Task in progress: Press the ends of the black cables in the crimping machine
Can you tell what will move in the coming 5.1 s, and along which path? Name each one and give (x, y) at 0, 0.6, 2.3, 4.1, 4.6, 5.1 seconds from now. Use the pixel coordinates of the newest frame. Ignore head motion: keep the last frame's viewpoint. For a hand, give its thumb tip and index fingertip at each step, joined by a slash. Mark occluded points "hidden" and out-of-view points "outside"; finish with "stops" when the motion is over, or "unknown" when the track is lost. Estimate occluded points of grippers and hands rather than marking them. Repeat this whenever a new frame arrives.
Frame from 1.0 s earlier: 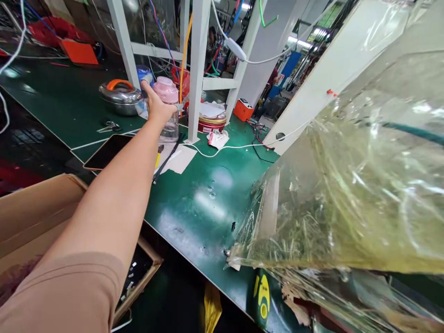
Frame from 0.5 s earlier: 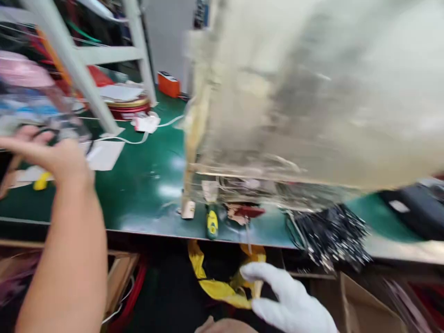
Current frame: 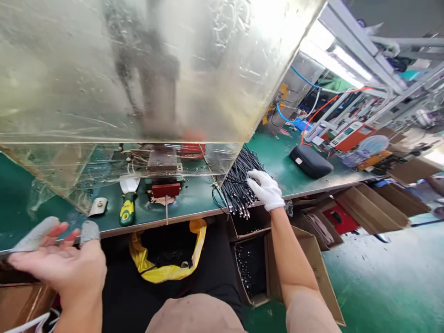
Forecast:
pair of black cables: hidden hidden hidden (195, 209) (179, 234) (171, 214)
left hand: (97, 218)/(53, 220) (151, 249)/(142, 238) (170, 249)/(169, 238) (193, 250)/(199, 249) (162, 248)/(168, 235) (143, 254)/(149, 237)
right hand: (249, 181)/(247, 174) (234, 175)/(234, 175) unknown

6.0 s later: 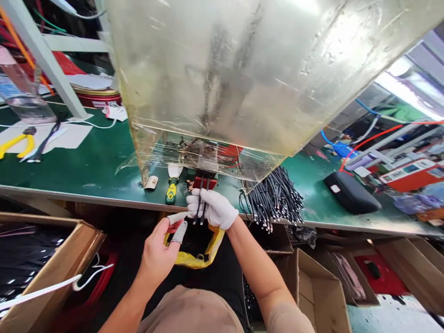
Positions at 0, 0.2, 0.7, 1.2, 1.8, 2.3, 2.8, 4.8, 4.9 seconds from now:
pair of black cables: (203, 199) (201, 195) (201, 195) (203, 191) (202, 195) (190, 228) (119, 248) (169, 261) (176, 263)
pair of black cables: hidden hidden hidden (280, 202) (276, 210) (284, 183) (204, 211) (200, 194) (200, 194)
left hand: (177, 233)/(179, 220) (176, 229)/(174, 217) (187, 223)/(184, 213) (205, 196)/(203, 198) (206, 213)/(205, 218) (179, 255)/(175, 271) (136, 270)/(133, 297) (174, 274)/(169, 311) (181, 281)/(173, 314)
right hand: (197, 190)/(197, 194) (236, 194)/(234, 192) (271, 181)/(272, 183) (287, 183)/(284, 180) (280, 197)/(278, 191) (249, 222)/(242, 215) (200, 219)/(195, 219) (203, 246)/(188, 257) (197, 242)/(180, 258)

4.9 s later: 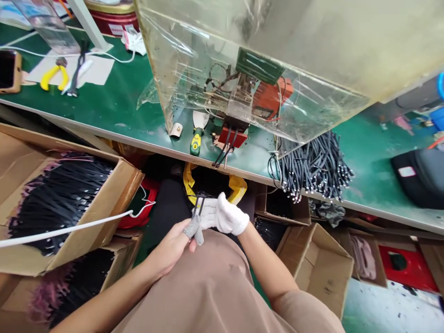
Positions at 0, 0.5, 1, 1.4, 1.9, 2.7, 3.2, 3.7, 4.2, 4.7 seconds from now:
pair of black cables: (198, 206) (210, 209) (180, 205) (163, 167) (177, 156) (191, 129) (216, 144) (189, 151) (116, 170) (126, 168)
pair of black cables: (225, 148) (225, 148) (225, 148) (225, 148) (225, 148) (225, 148) (229, 146) (209, 152) (156, 169) (162, 166)
pair of black cables: hidden hidden hidden hidden hidden (331, 145) (339, 163) (236, 177) (227, 162) (227, 159)
left hand: (202, 220)/(195, 242) (202, 234)/(201, 241) (174, 238)/(175, 257) (187, 198)/(186, 189) (194, 187)/(195, 177) (222, 151)/(212, 150) (237, 161)/(229, 179) unknown

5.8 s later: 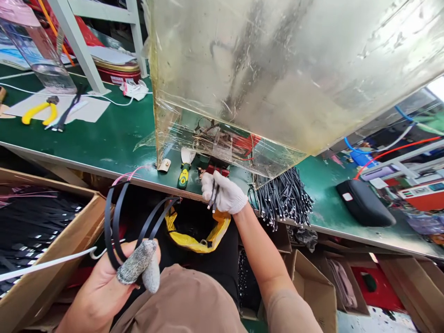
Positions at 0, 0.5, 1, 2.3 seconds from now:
pair of black cables: (113, 219) (175, 255) (148, 250) (168, 204)
pair of black cables: (155, 218) (189, 249) (173, 253) (184, 195)
left hand: (151, 245)/(150, 284) (192, 271)/(178, 299) (166, 296)/(156, 320) (209, 221)/(199, 214)
right hand: (214, 172)/(207, 176) (200, 208)/(197, 214) (205, 202)/(210, 206) (262, 174)/(269, 176)

